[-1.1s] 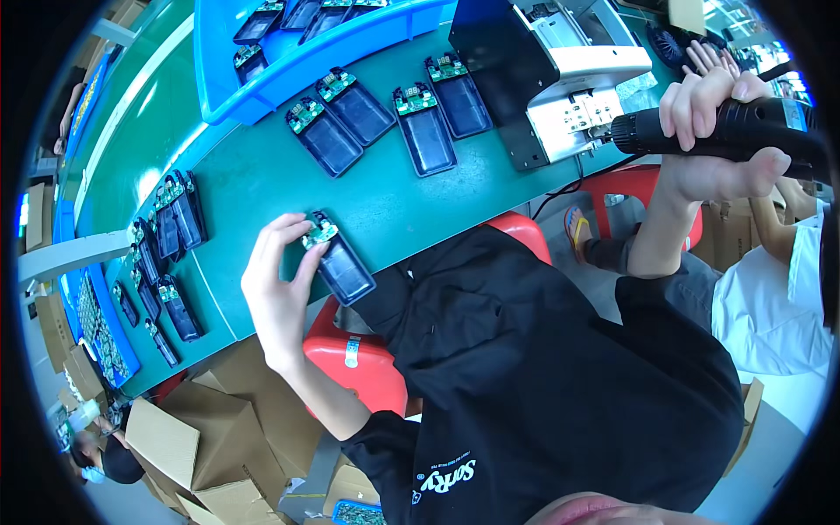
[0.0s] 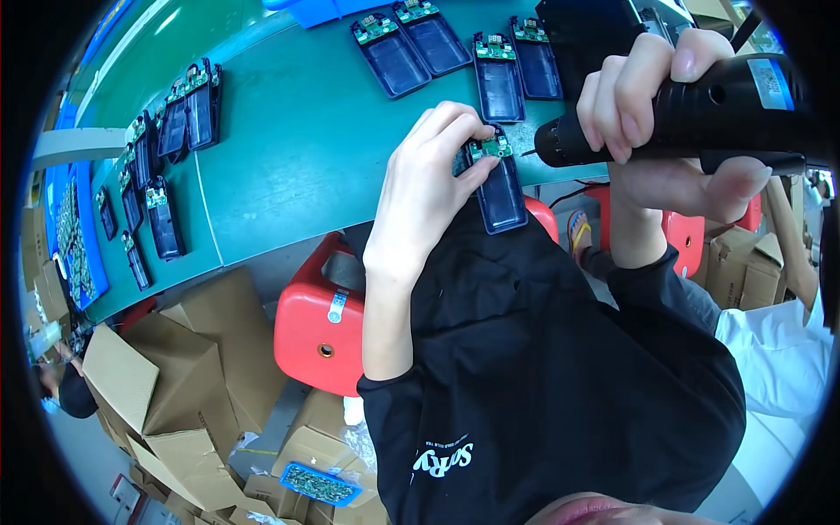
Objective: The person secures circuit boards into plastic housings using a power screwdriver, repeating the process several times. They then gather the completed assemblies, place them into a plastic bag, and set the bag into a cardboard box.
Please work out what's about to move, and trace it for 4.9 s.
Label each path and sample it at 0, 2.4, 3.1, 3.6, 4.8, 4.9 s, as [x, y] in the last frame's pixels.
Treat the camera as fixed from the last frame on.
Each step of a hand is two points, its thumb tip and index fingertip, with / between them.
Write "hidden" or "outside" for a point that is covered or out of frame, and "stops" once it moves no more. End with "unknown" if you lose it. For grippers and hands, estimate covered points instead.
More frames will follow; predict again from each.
black power screwdriver: [689, 118] [659, 110] [653, 113] [735, 180] [765, 192] [769, 188]
dark plastic housing with circuit board: [496, 181] hidden [496, 182] [379, 163] [352, 84] [352, 84]
right hand: [769, 249]/[687, 69] [725, 238]/[618, 66] [698, 248]/[604, 81] [744, 286]/[728, 144] unknown

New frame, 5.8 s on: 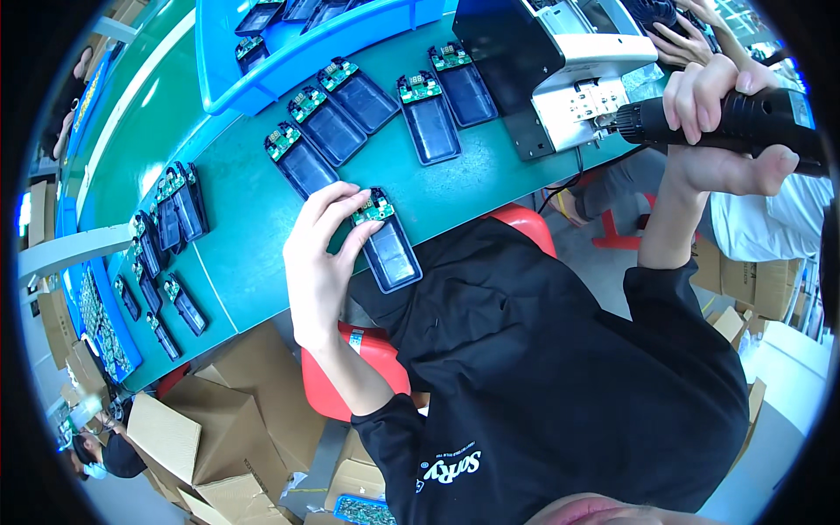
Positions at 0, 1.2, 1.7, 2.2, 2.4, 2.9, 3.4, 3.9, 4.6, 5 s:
black power screwdriver: [724, 122] [575, 151] [560, 161] [552, 151] [540, 145] [641, 168] [656, 147] [718, 165] [731, 122] [722, 144]
dark plastic housing with circuit board: [387, 241] [464, 217] [465, 217] [466, 214] [463, 216] [288, 211] [276, 178] stops
dark plastic housing with circuit board: [189, 203] [189, 203] [189, 203] [189, 203] [189, 203] [189, 203] [189, 203] [198, 200] [368, 229] [435, 227]
left hand: [373, 224]/[362, 198] [454, 201]/[443, 174] [456, 200]/[442, 177] [458, 198]/[446, 174] [457, 197]/[445, 172] [279, 194]/[258, 180] [176, 201]/[161, 170] [184, 189]/[178, 169] [343, 213]/[335, 179] [419, 209]/[411, 183]
right hand: [795, 191]/[740, 83] [661, 298]/[536, 124] [639, 311]/[514, 136] [624, 285]/[498, 136] [614, 283]/[496, 131] [695, 265]/[653, 134] [706, 212]/[655, 114] [776, 247]/[737, 131] [795, 197]/[743, 86] [793, 236]/[744, 110]

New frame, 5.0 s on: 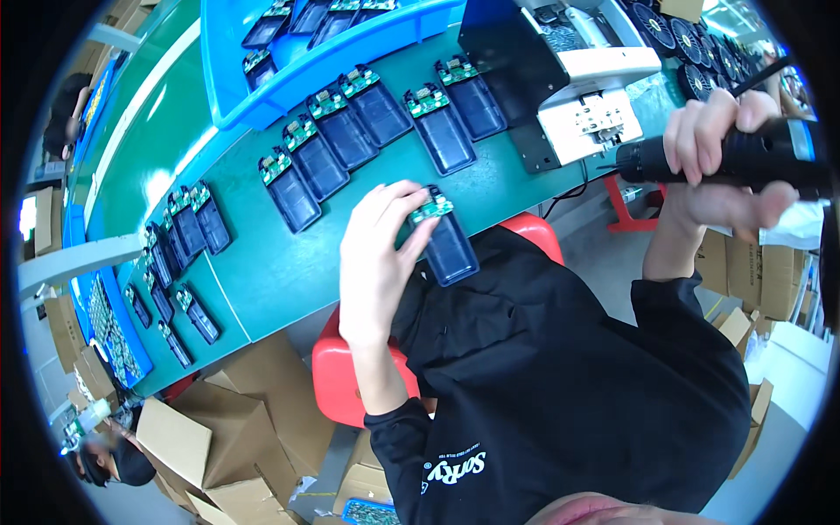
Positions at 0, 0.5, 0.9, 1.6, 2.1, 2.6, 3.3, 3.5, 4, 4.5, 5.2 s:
black power screwdriver: [724, 156] [594, 200] [553, 207] [541, 213] [638, 213] [658, 168] [749, 153] [737, 134] [726, 134] [632, 171] [549, 198]
dark plastic housing with circuit board: [444, 238] [469, 231] [473, 229] [471, 228] [416, 247] [306, 156] stops
dark plastic housing with circuit board: [210, 218] [210, 218] [210, 218] [210, 218] [210, 218] [210, 218] [244, 251] [278, 261] [353, 274] [462, 231] [468, 228]
left hand: [428, 220]/[420, 195] [454, 216]/[443, 195] [457, 216]/[446, 195] [458, 215]/[445, 193] [405, 235]/[388, 216] [262, 145]/[248, 129] [224, 236]/[216, 219] [256, 250]/[242, 230] [331, 267]/[312, 250] [447, 212]/[434, 193] [455, 211]/[440, 194]
right hand: [794, 246]/[747, 123] [650, 356]/[550, 177] [610, 357]/[505, 172] [573, 341]/[491, 171] [685, 328]/[645, 176] [700, 236]/[656, 127] [814, 258]/[786, 131] [800, 212]/[750, 94] [794, 211]/[738, 97] [674, 338]/[588, 146] [586, 345]/[490, 170]

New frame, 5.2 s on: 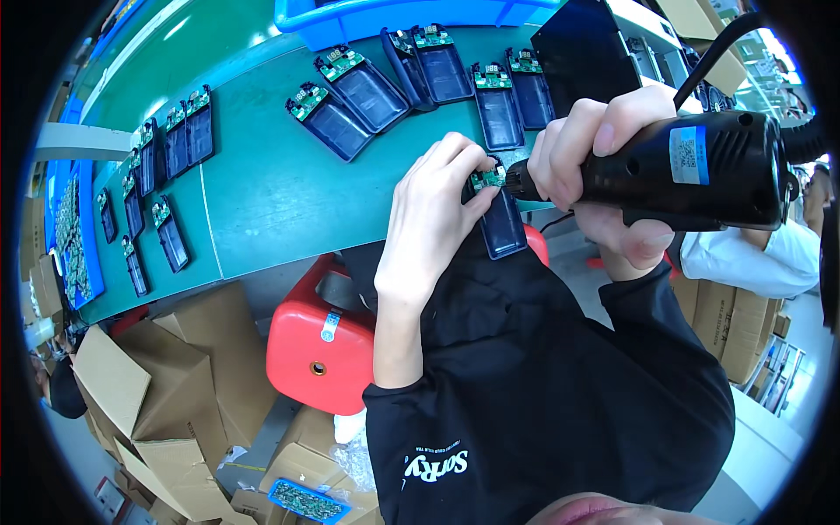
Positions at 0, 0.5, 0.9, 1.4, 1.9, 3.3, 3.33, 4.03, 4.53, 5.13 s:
black power screwdriver: [656, 171] [645, 166] [643, 160] [731, 194] [714, 193] [749, 206] [749, 206] [671, 174] [660, 172] [644, 167]
dark plastic housing with circuit board: [499, 210] [499, 210] [497, 210] [483, 90] [498, 86] stops
dark plastic housing with circuit board: [199, 125] [199, 125] [199, 125] [199, 125] [202, 122] [384, 230] [400, 230] [497, 212] stops
left hand: [488, 191]/[482, 169] [489, 191]/[483, 168] [488, 192]/[482, 170] [476, 58]/[467, 38] [200, 102]/[201, 78] [356, 211]/[349, 183] [377, 208]/[372, 179] [483, 195]/[482, 166] [486, 195]/[482, 168] [491, 195]/[487, 168]
right hand: [657, 309]/[607, 136] [670, 293]/[603, 138] [658, 284]/[589, 137] [763, 297]/[755, 177] [801, 213]/[765, 161] [785, 275]/[759, 174] [784, 282]/[760, 177] [651, 320]/[607, 157] [657, 312]/[598, 147] [653, 284]/[594, 143]

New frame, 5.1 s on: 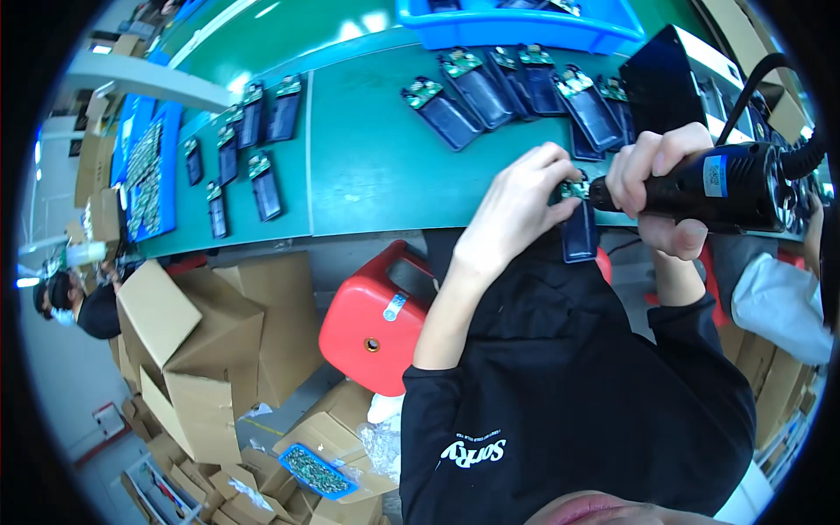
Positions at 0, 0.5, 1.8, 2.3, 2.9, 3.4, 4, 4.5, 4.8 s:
black power screwdriver: [696, 185] [737, 207] [791, 222] [789, 226] [743, 198] [714, 182] [704, 182] [690, 169] [734, 201]
dark plastic housing with circuit board: [577, 219] [414, 130] [437, 110] stops
dark plastic housing with circuit board: [285, 109] [285, 109] [340, 163] [395, 197] [569, 217] [572, 217] [572, 216] [564, 221] [400, 189]
left hand: [571, 203]/[571, 179] [410, 121]/[395, 97] [327, 151]/[320, 125] [381, 188]/[373, 160] [560, 203]/[559, 175] [563, 202]/[561, 176] [565, 200]/[565, 175] [560, 205]/[560, 179] [402, 180]/[384, 161]
right hand: [696, 279]/[661, 163] [765, 293]/[745, 182] [819, 289]/[805, 199] [817, 280]/[797, 197] [752, 314]/[726, 174] [709, 298]/[673, 157] [693, 289]/[655, 159] [709, 269]/[654, 146] [771, 290]/[754, 180]

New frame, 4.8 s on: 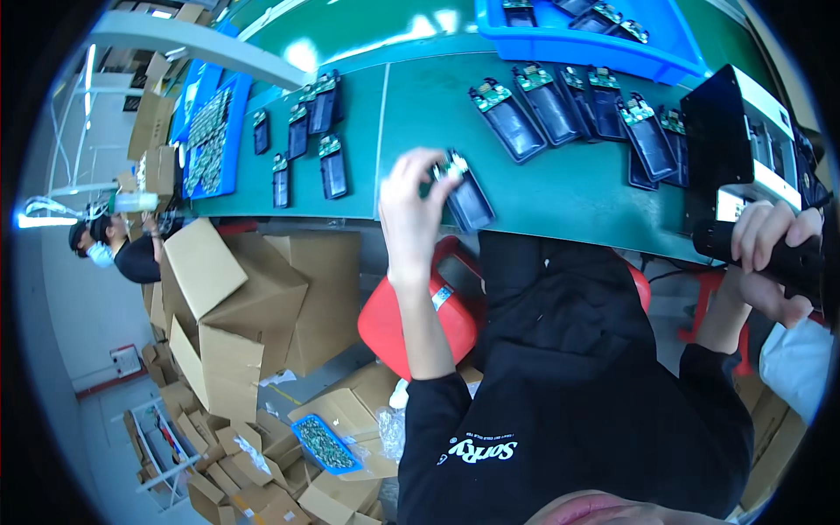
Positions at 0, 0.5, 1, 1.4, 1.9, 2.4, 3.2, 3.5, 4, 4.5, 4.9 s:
black power screwdriver: [768, 252] [779, 264] [807, 297] [819, 285] [815, 279] [778, 266] [747, 245] [741, 253] [740, 242] [769, 298] [760, 285]
dark plastic housing with circuit board: [463, 192] [467, 121] stops
dark plastic housing with circuit board: [333, 167] [338, 178] [342, 187] [427, 208] [514, 231] [621, 248] [626, 249] [625, 249] [622, 248] [587, 37] [573, 15]
left hand: [465, 182]/[450, 162] [341, 134]/[344, 119] [327, 170]/[321, 152] [405, 192]/[402, 168] [499, 214]/[495, 192] [617, 228]/[620, 205] [622, 230]/[624, 206] unknown
right hand: [787, 346]/[789, 235] [813, 327]/[805, 243] unknown

